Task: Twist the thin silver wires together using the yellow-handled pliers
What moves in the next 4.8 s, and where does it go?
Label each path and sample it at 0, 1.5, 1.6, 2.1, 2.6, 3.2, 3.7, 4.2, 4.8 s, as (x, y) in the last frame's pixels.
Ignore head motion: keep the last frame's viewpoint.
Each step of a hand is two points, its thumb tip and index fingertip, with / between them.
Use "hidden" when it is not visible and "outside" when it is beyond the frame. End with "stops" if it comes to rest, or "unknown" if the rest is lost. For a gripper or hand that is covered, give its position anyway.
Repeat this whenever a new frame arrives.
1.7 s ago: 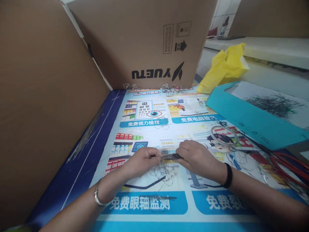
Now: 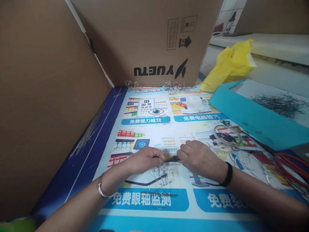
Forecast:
bundle of thin silver wires: (160, 172) (162, 172) (162, 172) (163, 167) (164, 164) (163, 164) (160, 166) (160, 167) (161, 168)
left hand: (162, 162)/(161, 167) (164, 162)/(164, 166) (164, 163)/(164, 168) (163, 158)/(163, 162) (163, 155)/(162, 157) (162, 155)/(163, 156) (163, 157)/(163, 159) (162, 158)/(163, 160) (161, 159)/(164, 162)

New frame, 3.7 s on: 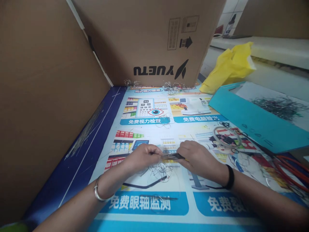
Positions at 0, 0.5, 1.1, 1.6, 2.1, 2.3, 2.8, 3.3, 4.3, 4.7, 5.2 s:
left hand: (163, 159)/(163, 161) (162, 160)/(162, 162) (161, 162)/(163, 165) (160, 163)/(161, 167) (161, 165)/(160, 169) (161, 165)/(159, 169) (160, 164)/(163, 168) (160, 163)/(162, 167) (159, 163)/(161, 167) stops
right hand: (176, 159)/(181, 158) (176, 158)/(180, 157) (179, 157)/(182, 157) (179, 157)/(181, 157) (178, 155)/(181, 156) (178, 156)/(181, 156) (176, 159)/(181, 160) (176, 160)/(179, 161) (182, 153)/(182, 157) (182, 154)/(182, 157) (178, 157)/(182, 160)

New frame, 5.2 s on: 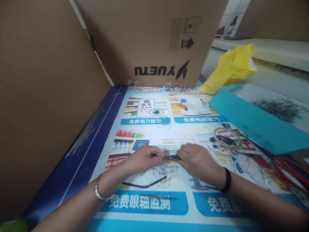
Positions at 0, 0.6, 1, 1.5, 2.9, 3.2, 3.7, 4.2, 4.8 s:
yellow-handled pliers: (177, 157) (176, 158) (177, 157) (177, 157) (177, 156) (177, 156) (177, 157) (183, 149) (185, 156)
bundle of thin silver wires: (159, 170) (159, 170) (159, 171) (160, 170) (161, 169) (161, 169) (160, 170) (160, 164) (163, 160)
left hand: (161, 161)/(161, 165) (160, 162)/(162, 166) (161, 161)/(162, 166) (160, 161)/(161, 165) (160, 160)/(161, 166) (160, 160)/(161, 165) (159, 160)/(160, 165) (159, 154)/(158, 158) (159, 151)/(159, 154)
right hand: (178, 157)/(182, 160) (178, 159)/(181, 160) (181, 153)/(183, 157) (183, 153)/(183, 158) (181, 151)/(183, 156) (182, 152)/(183, 157) (181, 154)/(182, 159) (180, 151)/(184, 151) (184, 159)/(189, 160)

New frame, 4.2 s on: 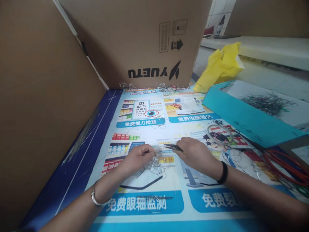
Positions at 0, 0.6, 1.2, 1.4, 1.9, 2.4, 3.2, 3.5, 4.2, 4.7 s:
yellow-handled pliers: (178, 148) (180, 156) (180, 155) (180, 155) (180, 155) (179, 153) (176, 151) stops
bundle of thin silver wires: (155, 164) (158, 160) (160, 160) (159, 159) (159, 162) (158, 160) (154, 156) (154, 156) (159, 158) (160, 160)
left hand: (154, 155)/(154, 159) (154, 152)/(154, 155) (156, 151)/(156, 154) (155, 151)/(157, 151) (158, 153)/(162, 152) (155, 151)/(157, 155) (151, 145)/(152, 148) (152, 146)/(153, 149) (155, 150)/(154, 155) (151, 150)/(156, 149)
right hand: (175, 150)/(179, 150) (179, 158)/(184, 159) (179, 158)/(183, 158) (178, 157)/(184, 158) (179, 157)/(185, 157) (178, 156)/(183, 156) (175, 154)/(180, 155) (174, 155)/(180, 155) (183, 151)/(182, 154) (185, 153)/(182, 155)

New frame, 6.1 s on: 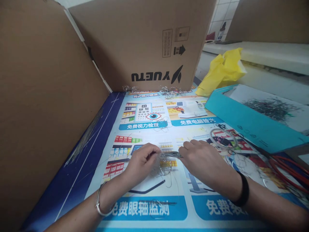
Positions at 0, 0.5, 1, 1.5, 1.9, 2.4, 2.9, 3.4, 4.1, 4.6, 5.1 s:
yellow-handled pliers: (179, 155) (180, 157) (179, 157) (184, 160) (183, 161) (179, 158) (178, 159) (178, 158) (178, 156) (180, 154) (176, 153)
bundle of thin silver wires: (163, 164) (163, 166) (163, 166) (162, 167) (162, 167) (162, 163) (162, 163) (161, 161) (157, 159) stops
left hand: (155, 154)/(161, 155) (155, 155)/(162, 156) (155, 156)/(162, 157) (154, 155)/(160, 155) (155, 155)/(160, 155) (153, 154)/(161, 152) (158, 156)/(161, 154) (155, 154)/(159, 153) (153, 149)/(157, 148) (154, 150)/(158, 149) unknown
right hand: (185, 155)/(186, 158) (183, 156)/(188, 159) (180, 158)/(185, 159) (183, 163)/(190, 163) (181, 164)/(188, 163) (180, 159)/(187, 161) (179, 160)/(185, 161) (180, 159)/(185, 161) (179, 159)/(185, 159) (179, 155)/(185, 156) (176, 154)/(183, 156)

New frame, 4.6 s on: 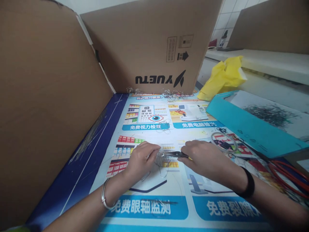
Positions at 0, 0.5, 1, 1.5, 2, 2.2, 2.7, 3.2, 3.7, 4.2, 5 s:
yellow-handled pliers: (182, 155) (179, 154) (178, 153) (176, 153) (178, 149) (176, 150) (180, 146) stops
bundle of thin silver wires: (161, 159) (162, 160) (163, 161) (164, 162) (164, 162) (164, 161) (164, 164) (165, 164) (165, 164) (164, 162) (164, 160)
right hand: (181, 156)/(187, 158) (179, 156)/(185, 157) (177, 155)/(184, 156) (176, 155)/(183, 156) (176, 152)/(179, 149) (174, 151)/(177, 149) (166, 157)/(168, 160) (169, 158)/(168, 161) (170, 158)/(169, 160) (168, 157)/(169, 159) (167, 154)/(168, 157)

